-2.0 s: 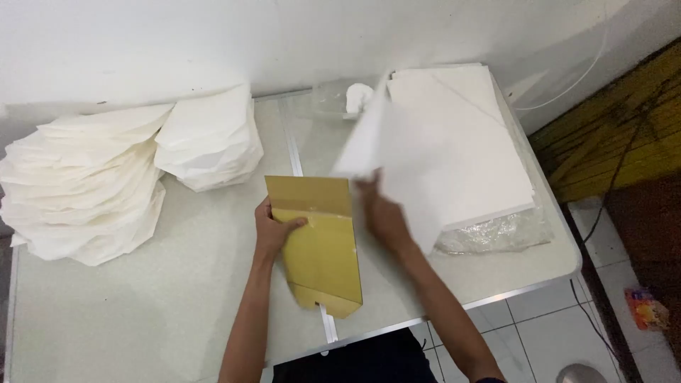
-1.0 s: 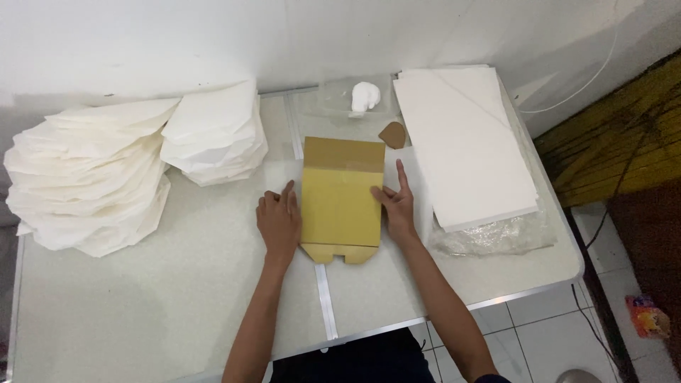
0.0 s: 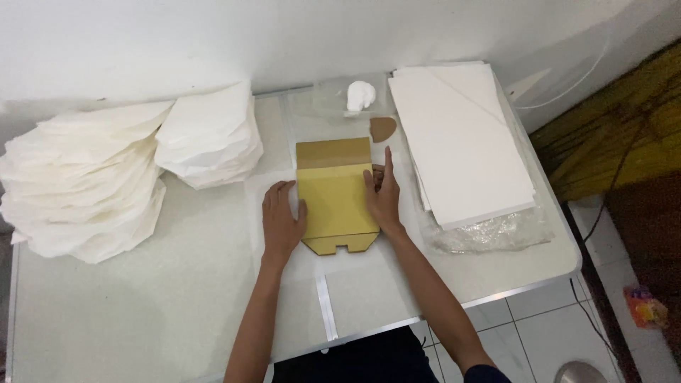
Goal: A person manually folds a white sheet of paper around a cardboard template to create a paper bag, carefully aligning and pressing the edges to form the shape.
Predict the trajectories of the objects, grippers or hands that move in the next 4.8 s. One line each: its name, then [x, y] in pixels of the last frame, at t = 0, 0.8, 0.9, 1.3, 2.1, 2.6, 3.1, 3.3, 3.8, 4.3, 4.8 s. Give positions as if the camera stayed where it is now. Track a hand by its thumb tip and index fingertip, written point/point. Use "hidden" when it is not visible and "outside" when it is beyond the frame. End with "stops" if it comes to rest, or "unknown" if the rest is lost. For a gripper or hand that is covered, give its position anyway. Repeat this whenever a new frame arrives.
white paper sheet: [332, 216] [328, 216] [329, 216] [328, 216] [329, 216] [329, 215] [331, 216] [330, 215] [323, 216] stops
left hand: [300, 202]/[295, 183] [323, 210]/[284, 180] [325, 210]/[285, 179] [326, 211]/[284, 177] [327, 209]/[285, 174] [322, 210]/[303, 178] [341, 226]/[331, 196] [341, 224]/[332, 195] [313, 215]/[320, 183] [323, 215]/[313, 185] [325, 213]/[307, 179]
right hand: [368, 171]/[390, 149] [354, 191]/[376, 154] [354, 191]/[375, 156] [355, 191]/[370, 156] [357, 189]/[369, 158] [357, 189]/[371, 158] [390, 194]/[404, 168] [393, 194]/[406, 159] [367, 176]/[356, 163] [367, 192]/[368, 158] [343, 192]/[334, 166]

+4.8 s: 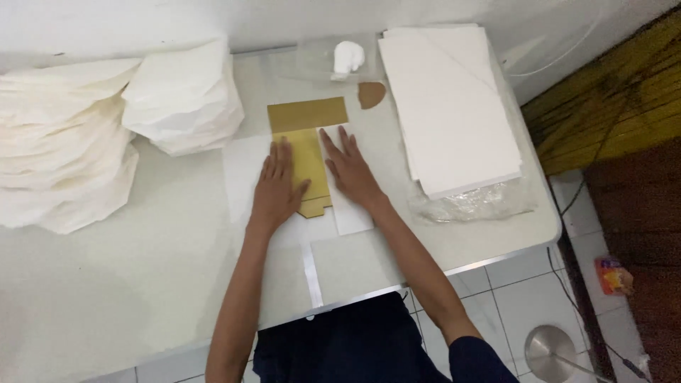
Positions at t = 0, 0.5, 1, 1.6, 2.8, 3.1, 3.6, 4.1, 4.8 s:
left hand: [310, 181]/[291, 146] [307, 178]/[277, 146] [311, 179]/[280, 145] [311, 180]/[288, 143] [319, 186]/[283, 140] [318, 184]/[283, 141] [318, 145]/[323, 120] [337, 140]/[349, 122] [366, 151]/[347, 125]
right hand: [328, 159]/[319, 132] [325, 158]/[323, 128] [322, 160]/[318, 130] [319, 163]/[316, 132] [319, 160]/[317, 129] [319, 160]/[318, 127] [325, 164]/[348, 115] [347, 157]/[376, 101] [359, 226]/[391, 162]

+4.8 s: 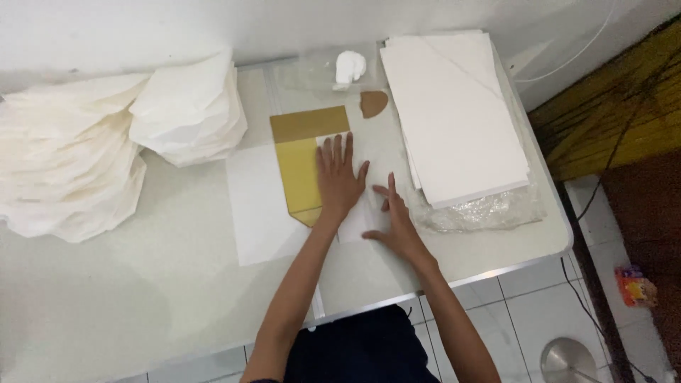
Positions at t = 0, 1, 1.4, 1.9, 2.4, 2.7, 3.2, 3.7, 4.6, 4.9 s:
left hand: [368, 162]/[349, 136] [336, 190]/[327, 166] [335, 191]/[325, 166] [338, 193]/[327, 166] [338, 193]/[327, 168] [338, 192]/[326, 167] [338, 192]/[321, 166] [337, 193]/[312, 177] [338, 193]/[314, 184] [337, 195]/[313, 186]
right hand: [361, 237]/[393, 173] [342, 96]/[356, 68] [344, 86]/[354, 55] [333, 155]/[320, 145] [343, 154]/[322, 149] [347, 162]/[320, 134] [344, 154]/[323, 152] [347, 152]/[325, 151] [344, 163]/[325, 159] [345, 164]/[328, 168]

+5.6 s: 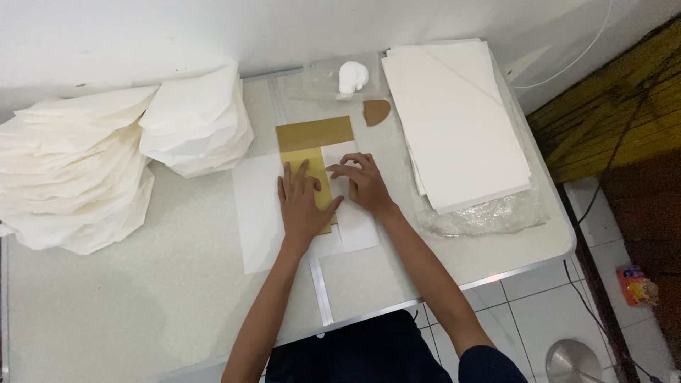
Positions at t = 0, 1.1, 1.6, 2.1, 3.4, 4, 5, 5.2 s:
left hand: [342, 199]/[318, 191] [341, 197]/[314, 183] [340, 197]/[314, 183] [340, 198]/[314, 183] [343, 200]/[314, 182] [316, 187]/[320, 168] [313, 189]/[330, 169] [315, 189]/[331, 169]
right hand: [351, 171]/[327, 172] [349, 172]/[325, 167] [353, 171]/[329, 176] [354, 171]/[329, 177] [353, 173]/[329, 177] [360, 171]/[337, 168] [336, 105]/[350, 81] [347, 121]/[349, 117]

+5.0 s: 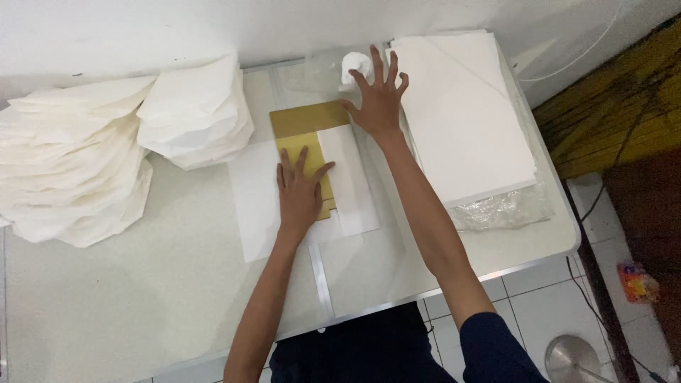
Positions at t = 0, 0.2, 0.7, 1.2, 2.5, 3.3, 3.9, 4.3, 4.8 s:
right hand: [338, 97]/[352, 73] [349, 113]/[350, 109] [349, 180]/[333, 184] [354, 182]/[334, 187] [340, 94]/[356, 63] [346, 182]/[334, 195] [359, 184]/[336, 196] [355, 187]/[337, 203] [358, 186]/[334, 197]

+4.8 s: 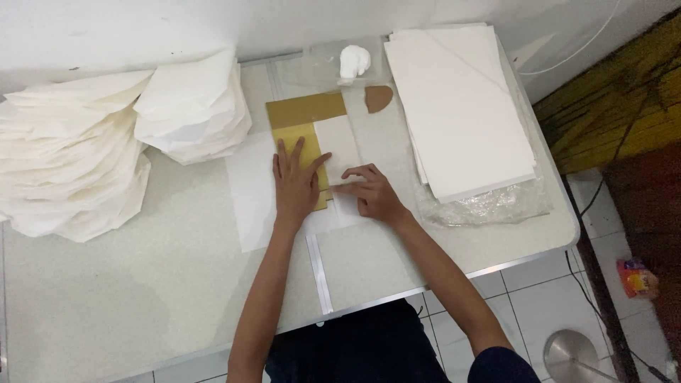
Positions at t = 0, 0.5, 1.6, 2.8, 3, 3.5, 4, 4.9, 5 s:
right hand: [356, 181]/[332, 191] [354, 192]/[339, 207] [367, 155]/[355, 153] [353, 200]/[340, 203] [355, 202]/[340, 209] [362, 201]/[340, 210] [362, 213]/[341, 225] [365, 194]/[348, 198] [368, 182]/[354, 174]

